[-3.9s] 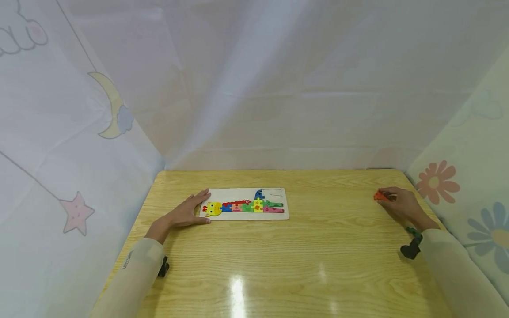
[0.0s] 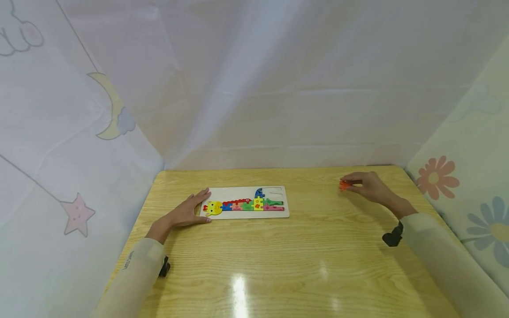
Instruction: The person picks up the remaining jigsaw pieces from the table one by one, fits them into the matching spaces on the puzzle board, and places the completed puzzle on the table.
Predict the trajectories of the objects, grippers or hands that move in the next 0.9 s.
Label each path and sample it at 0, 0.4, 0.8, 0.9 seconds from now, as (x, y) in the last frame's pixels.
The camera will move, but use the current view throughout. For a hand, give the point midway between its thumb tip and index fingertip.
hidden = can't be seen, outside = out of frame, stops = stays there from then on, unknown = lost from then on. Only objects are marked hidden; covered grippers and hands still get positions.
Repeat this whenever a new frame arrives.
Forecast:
orange giraffe leg puzzle piece: (348, 184) (340, 184) (333, 183) hidden
right hand: (351, 185) (343, 185) (336, 185) unknown

